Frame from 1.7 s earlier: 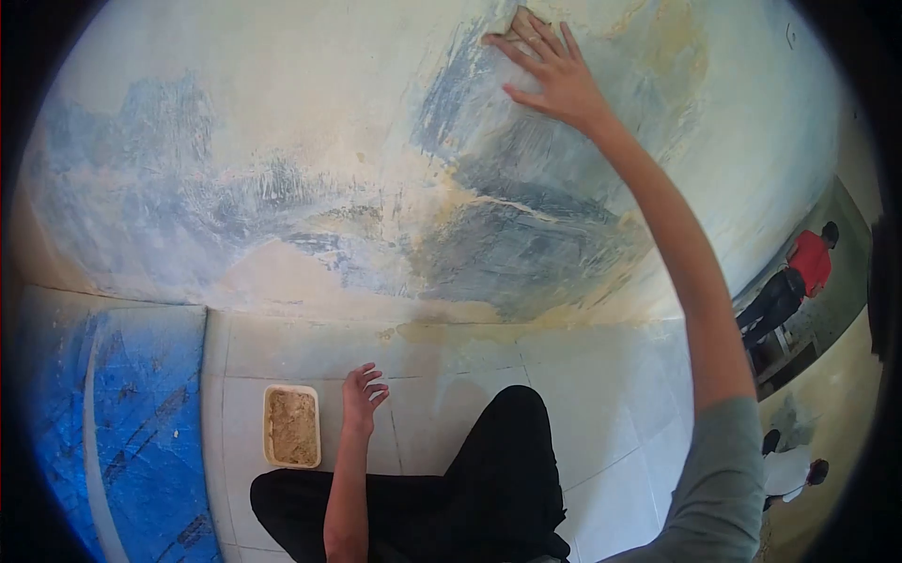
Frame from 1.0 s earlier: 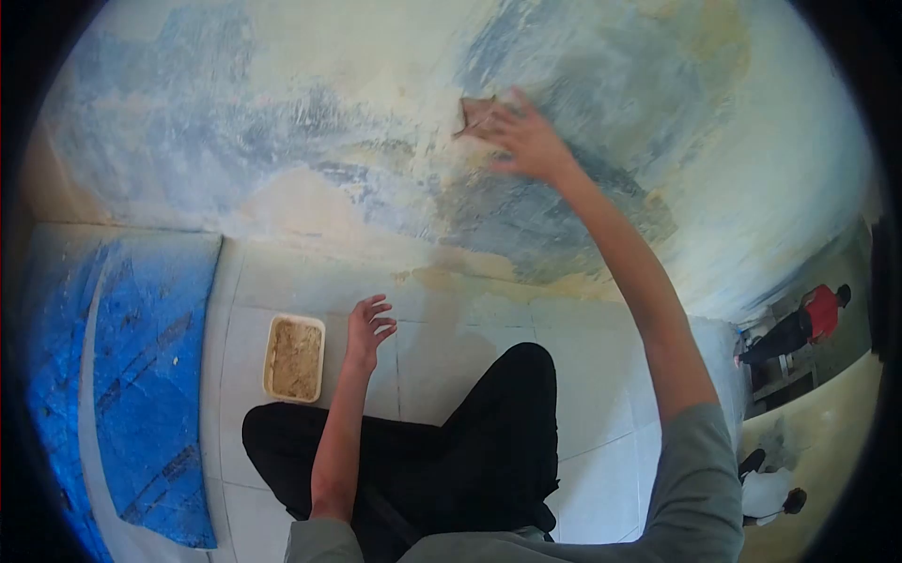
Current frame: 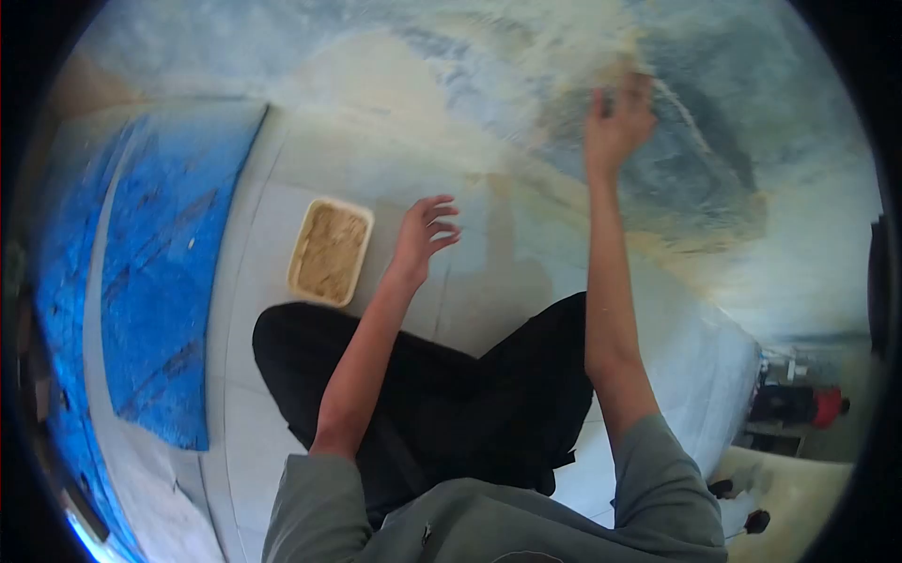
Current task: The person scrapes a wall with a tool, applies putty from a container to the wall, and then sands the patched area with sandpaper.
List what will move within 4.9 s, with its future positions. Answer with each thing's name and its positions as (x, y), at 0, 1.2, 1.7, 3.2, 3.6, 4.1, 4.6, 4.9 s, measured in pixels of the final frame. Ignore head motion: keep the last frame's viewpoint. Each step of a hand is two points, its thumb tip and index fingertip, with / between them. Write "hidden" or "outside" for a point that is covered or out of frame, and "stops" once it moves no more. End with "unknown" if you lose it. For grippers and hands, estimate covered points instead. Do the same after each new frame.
folded piece of sandpaper: (630, 72) (466, 201) (529, 181) outside (610, 20) (627, 13) (605, 24) (625, 20)
left hand: (428, 200)/(448, 199) (460, 204)/(456, 186) (425, 205)/(428, 200) (405, 194)/(419, 189) (410, 198)/(421, 191) (414, 201)/(427, 194) stops
right hand: (589, 91)/(601, 66) (465, 210)/(467, 199) (530, 196)/(528, 193) (649, 22)/(627, 6) (633, 38)/(613, 23) (643, 40)/(632, 15) (630, 47)/(614, 29) (636, 40)/(627, 26)

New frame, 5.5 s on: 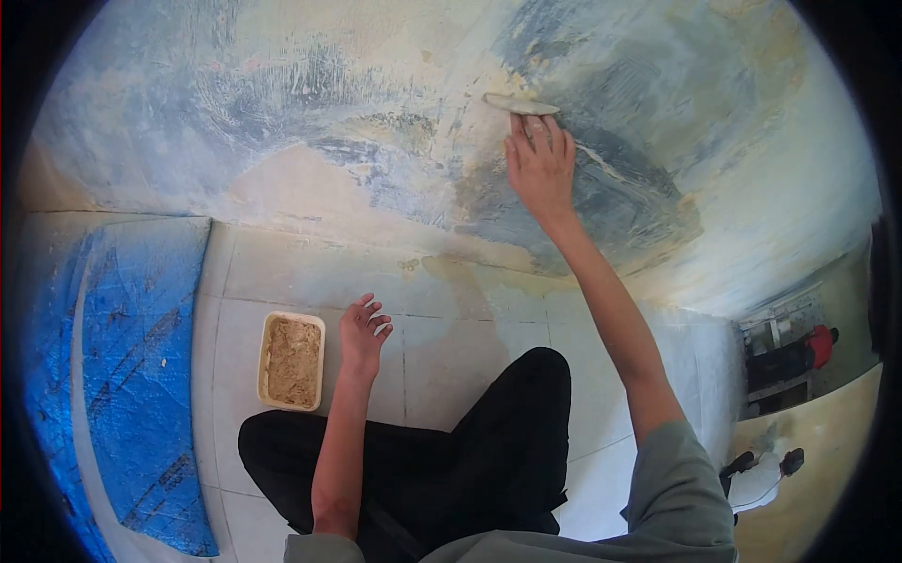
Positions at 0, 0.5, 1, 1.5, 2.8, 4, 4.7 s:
folded piece of sandpaper: (521, 106) (499, 104) (545, 67) (468, 50) outside (544, 14) (588, 21)
left hand: (362, 305)/(372, 295) (364, 308)/(370, 295) (360, 307)/(365, 295) (363, 309)/(371, 297) (354, 302)/(367, 293) (329, 411)/(331, 391) (316, 531)/(291, 531)
right hand: (517, 144)/(512, 115) (488, 155)/(502, 109) (481, 139)/(508, 85) (497, 117)/(493, 51) (552, 35)/outside (562, 74)/(589, 26) (599, 78)/(624, 32)

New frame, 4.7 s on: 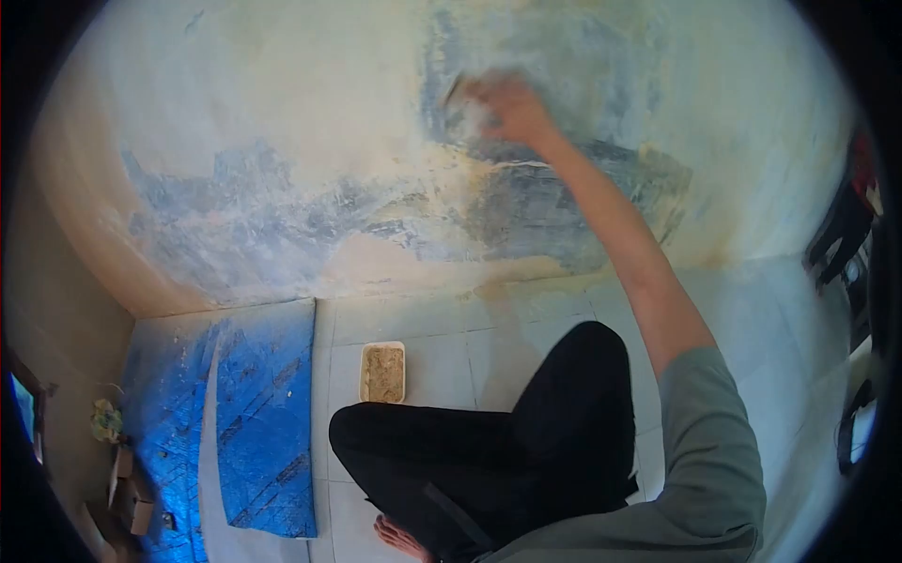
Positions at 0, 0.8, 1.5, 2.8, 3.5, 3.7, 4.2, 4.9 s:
folded piece of sandpaper: (455, 91) (419, 68) hidden (440, 34) (490, 35) (458, 44) (455, 3) (417, 80)
left hand: (406, 514)/(384, 515) (411, 512)/(388, 515) (399, 497)/(385, 505) (498, 297)/(501, 292) (489, 291)/(490, 286) (496, 290)/(497, 285) (489, 288)/(492, 286) (488, 288)/(489, 285)
right hand: (484, 119)/(480, 80) (452, 106)/(441, 68) (465, 62)/(480, 28) (463, 45)/(450, 34) (499, 48)/(491, 41) (478, 49)/(469, 42) (461, 17)/(466, 18) (440, 83)/(441, 85)

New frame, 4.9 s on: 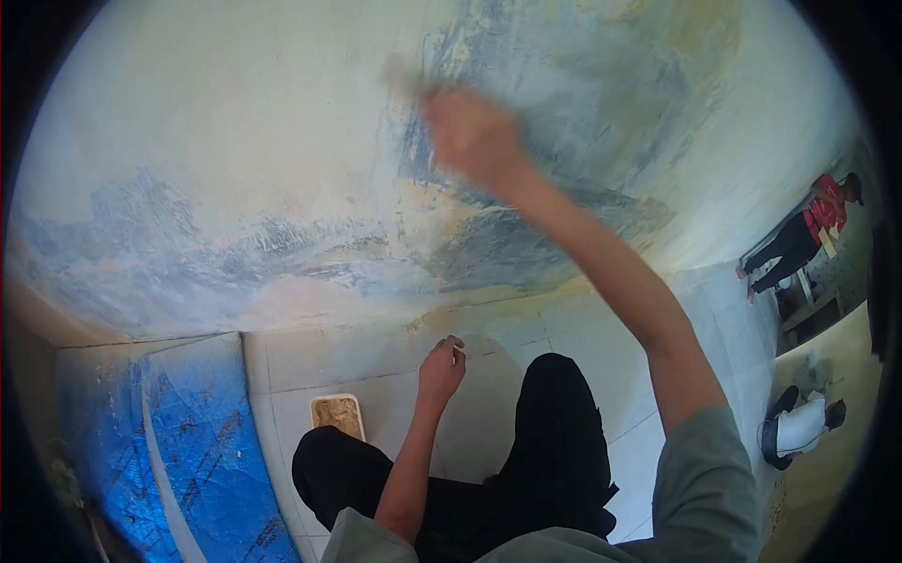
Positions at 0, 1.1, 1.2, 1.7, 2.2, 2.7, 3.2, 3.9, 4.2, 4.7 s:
folded piece of sandpaper: (409, 83) (469, 185) (479, 177) (445, 222) (439, 246) (428, 261) (430, 267) (433, 249) (418, 276) (423, 237)
left hand: (459, 352)/(459, 346) (452, 362)/(453, 354) (452, 364)/(453, 355) (452, 364)/(454, 357) (456, 365)/(457, 357) (457, 366)/(458, 359) (452, 372)/(452, 365) (454, 365)/(453, 357) (448, 363)/(447, 355) (452, 357)/(452, 350)
right hand: (449, 97)/(448, 100) (459, 218)/(459, 200) (462, 212)/(463, 197) (453, 240)/(453, 236) (458, 256)/(456, 250) (442, 273)/(444, 264) (425, 280)/(431, 286) (418, 270)/(422, 273) (420, 287)/(424, 285) (419, 255)/(434, 254)

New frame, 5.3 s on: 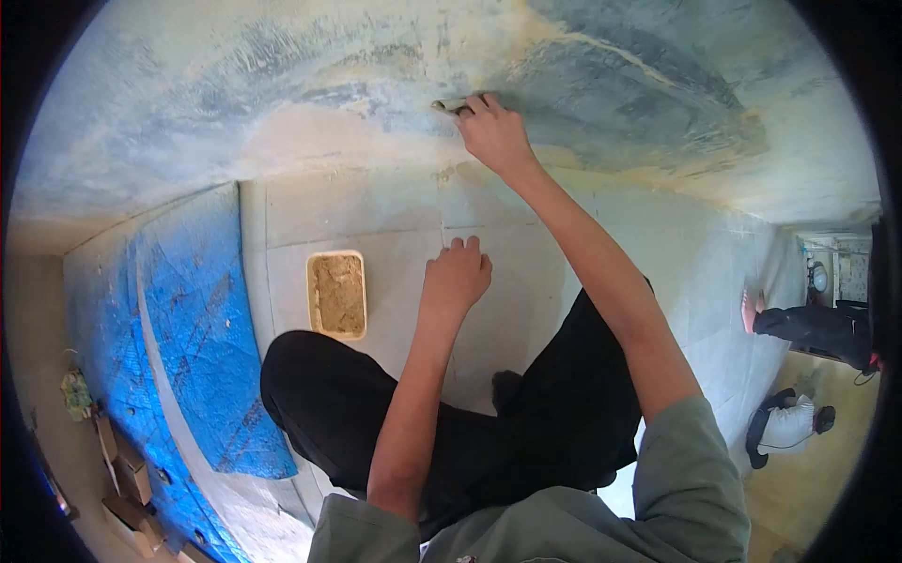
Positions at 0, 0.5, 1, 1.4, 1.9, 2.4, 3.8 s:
folded piece of sandpaper: (451, 107) (444, 80) (464, 51) (478, 22) (493, 37) (477, 56) (435, 46)
right hand: (467, 120)/(470, 117) (458, 100)/(466, 103) (463, 78)/(474, 83) (466, 52)/(481, 62) (491, 55)/(496, 62) (483, 74)/(487, 77) (439, 63)/(448, 71)

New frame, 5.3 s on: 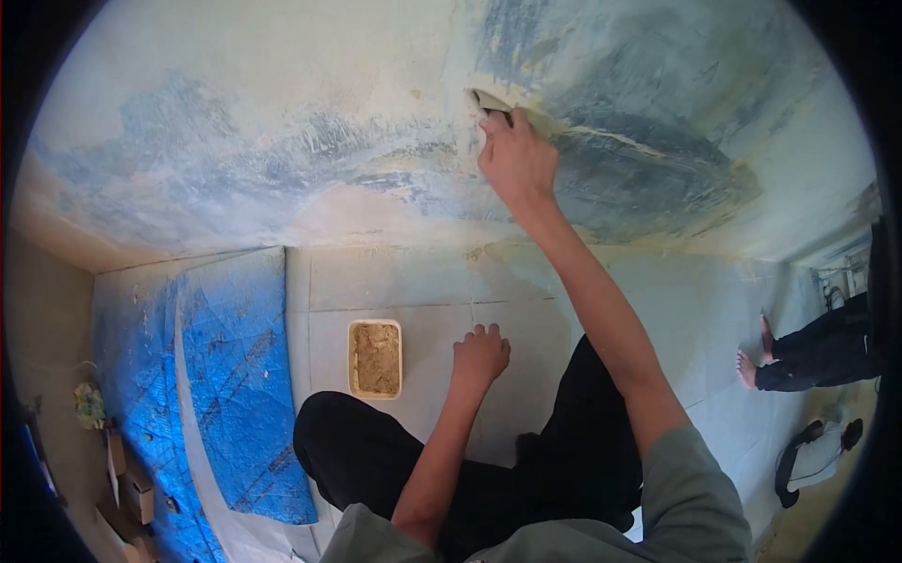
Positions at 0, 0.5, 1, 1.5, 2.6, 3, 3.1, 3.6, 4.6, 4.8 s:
folded piece of sandpaper: (493, 104) (479, 53) outside hidden outside outside outside outside outside outside
left hand: (507, 341)/(493, 334) (513, 336)/(500, 329) (516, 333)/(502, 324) (518, 330)/(502, 322) (524, 329)/(509, 322) unknown
right hand: (499, 121)/(498, 116) outside outside outside outside outside outside outside outside outside

